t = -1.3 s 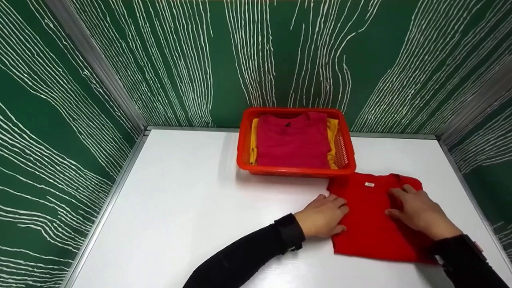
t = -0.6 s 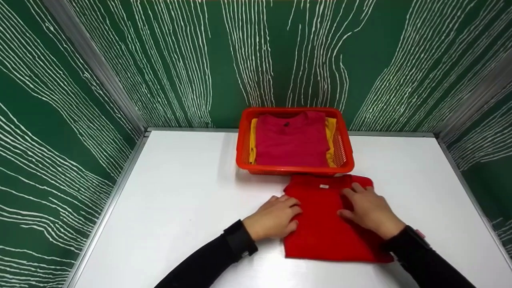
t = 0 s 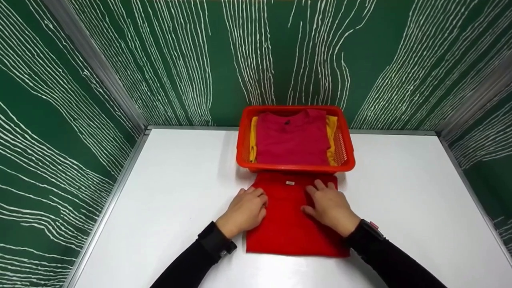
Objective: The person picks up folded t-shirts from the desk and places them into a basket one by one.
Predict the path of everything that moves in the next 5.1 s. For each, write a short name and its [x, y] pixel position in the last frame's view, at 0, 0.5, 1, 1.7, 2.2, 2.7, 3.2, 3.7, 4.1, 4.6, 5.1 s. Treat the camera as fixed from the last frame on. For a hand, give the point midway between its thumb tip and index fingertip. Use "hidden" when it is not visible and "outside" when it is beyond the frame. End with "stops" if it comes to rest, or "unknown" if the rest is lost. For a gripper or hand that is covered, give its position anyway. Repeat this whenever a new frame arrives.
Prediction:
folded red t-shirt: [294, 214] [296, 215] [296, 217] [296, 212] [295, 176] [296, 155] [295, 156] [296, 152] [296, 147] [294, 141] [294, 138]
left hand: [276, 206] [269, 179] [272, 182] [268, 172] [265, 151] [269, 128] [270, 128] [271, 125] [270, 122] [267, 116] [267, 109]
right hand: [316, 197] [342, 180] [338, 180] [349, 178] [352, 149] [345, 123] [338, 124] [337, 120] [338, 118] [338, 114] [336, 111]

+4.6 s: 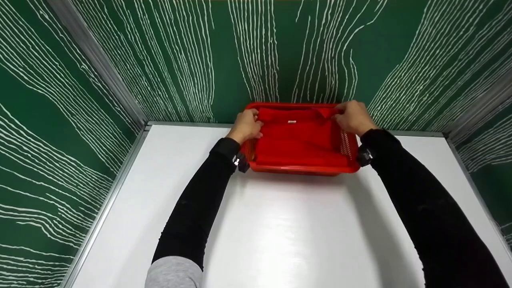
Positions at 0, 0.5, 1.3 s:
left hand: [271, 114] [270, 107] [292, 142]
right hand: [344, 113] [342, 110] [331, 147]

